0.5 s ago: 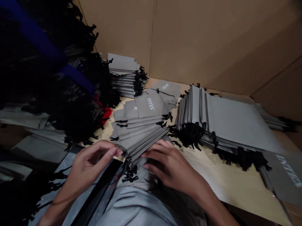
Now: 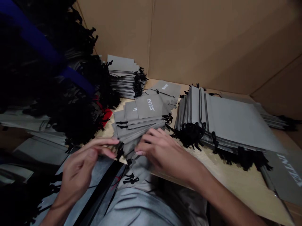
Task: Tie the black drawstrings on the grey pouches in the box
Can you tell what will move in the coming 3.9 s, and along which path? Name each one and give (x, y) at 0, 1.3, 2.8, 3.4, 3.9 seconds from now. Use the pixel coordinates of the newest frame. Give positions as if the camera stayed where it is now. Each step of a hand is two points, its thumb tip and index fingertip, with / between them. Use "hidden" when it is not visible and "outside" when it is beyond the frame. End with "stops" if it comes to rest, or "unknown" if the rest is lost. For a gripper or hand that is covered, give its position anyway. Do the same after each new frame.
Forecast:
grey pouch with black drawstring: (138, 153) (140, 163) (133, 165) (133, 166) (131, 164)
left hand: (101, 148)/(114, 156) (122, 161)/(125, 147) (120, 161)/(125, 158) (123, 163)/(125, 166) (121, 166)/(123, 168)
right hand: (143, 152)/(137, 156) (132, 154)/(132, 149) (134, 157)/(133, 161) (130, 165)/(134, 165) (131, 169)/(138, 172)

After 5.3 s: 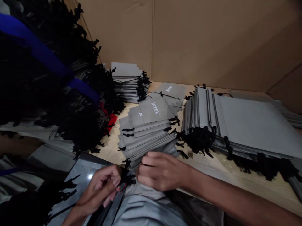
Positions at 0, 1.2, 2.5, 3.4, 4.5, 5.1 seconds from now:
grey pouch with black drawstring: (137, 169) (141, 168) (146, 178) (170, 182) (160, 174) (160, 175)
left hand: (121, 174)/(116, 189) (131, 169)/(129, 172) (134, 185)/(141, 172) (154, 183)/(154, 178) (150, 175)/(145, 173) (150, 174)/(146, 172)
right hand: (138, 176)/(141, 177) (137, 171)/(142, 172) (147, 177)/(141, 173) (177, 195)/(171, 194) (156, 176)/(152, 173) (156, 177)/(154, 175)

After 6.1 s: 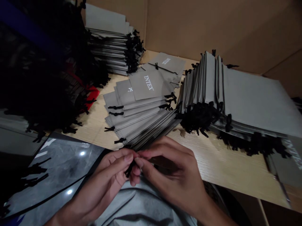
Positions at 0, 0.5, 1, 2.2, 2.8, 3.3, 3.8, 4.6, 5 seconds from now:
grey pouch with black drawstring: (146, 157) (150, 161) (151, 162) (144, 167) (140, 164) (137, 162) (135, 159) (132, 157) (127, 151)
left hand: (134, 156)/(133, 156) (139, 162)/(134, 156) (139, 165)/(137, 159) (129, 166)/(132, 164) (124, 179)/(124, 173) (126, 171)/(112, 174) (128, 167)/(104, 165) (123, 166)/(127, 159) (115, 160)/(116, 155)
right hand: (140, 160)/(137, 159) (149, 176)/(150, 158) (149, 172)/(146, 157) (146, 173)/(146, 171) (137, 180)/(138, 187) (138, 176)/(137, 181) (133, 171)/(137, 187) (132, 172)/(126, 174) (119, 160)/(120, 149)

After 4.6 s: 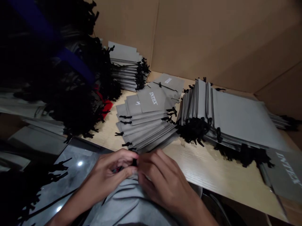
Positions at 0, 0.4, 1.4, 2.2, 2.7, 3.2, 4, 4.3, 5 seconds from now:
grey pouch with black drawstring: (142, 158) (137, 154) (134, 149) (133, 145) (135, 145) (137, 143) (141, 143) (139, 144) (139, 145)
left hand: (133, 166)/(137, 161) (127, 161)/(128, 156) (120, 154)/(125, 150) (123, 154)/(123, 151) (125, 150)/(120, 152) (125, 147)/(122, 146) (107, 145)/(106, 151) (107, 149)/(108, 158) (121, 152)/(124, 145)
right hand: (142, 170)/(138, 170) (131, 160)/(132, 151) (128, 151)/(131, 152) (126, 151)/(130, 150) (131, 156)/(132, 157) (129, 150)/(135, 151) (141, 132)/(146, 136) (141, 134)/(145, 138) (135, 149)/(132, 144)

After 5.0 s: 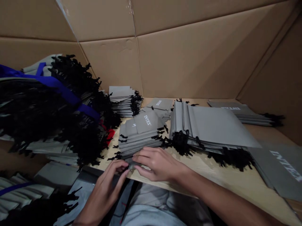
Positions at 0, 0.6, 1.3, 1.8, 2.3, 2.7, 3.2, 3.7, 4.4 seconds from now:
grey pouch with black drawstring: (139, 164) (137, 162) (139, 167) (137, 165) (135, 166) (136, 167) (137, 171) (138, 173) (138, 173)
left hand: (125, 173)/(127, 166) (125, 169)/(123, 161) (130, 169)/(118, 170) (130, 165)/(116, 170) (131, 166)/(117, 172) (130, 168)/(124, 169) (128, 172)/(132, 171) (126, 177)/(127, 181) (126, 177)/(126, 181)
right hand: (135, 168)/(133, 163) (134, 169)/(135, 166) (134, 172)/(134, 169) (134, 166)/(133, 167) (131, 166)/(132, 165) (135, 168)/(134, 167) (134, 172)/(136, 170) (132, 176)/(133, 173) (133, 177)/(133, 173)

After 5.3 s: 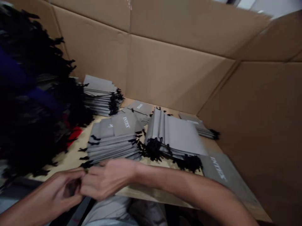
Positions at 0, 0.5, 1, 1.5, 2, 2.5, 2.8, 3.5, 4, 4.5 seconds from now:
grey pouch with black drawstring: (97, 175) (100, 176) (103, 178) (106, 182) (107, 174) (109, 175) (108, 175) (109, 175) (108, 179) (106, 178)
right hand: (87, 184)/(92, 188) (91, 186)/(85, 183) (92, 194)/(97, 182) (98, 192)/(101, 180) (101, 184)/(103, 179) (102, 183)/(105, 175) (100, 186)/(104, 176) (104, 179)/(107, 178) (107, 185)/(108, 187) (99, 188)/(105, 182)

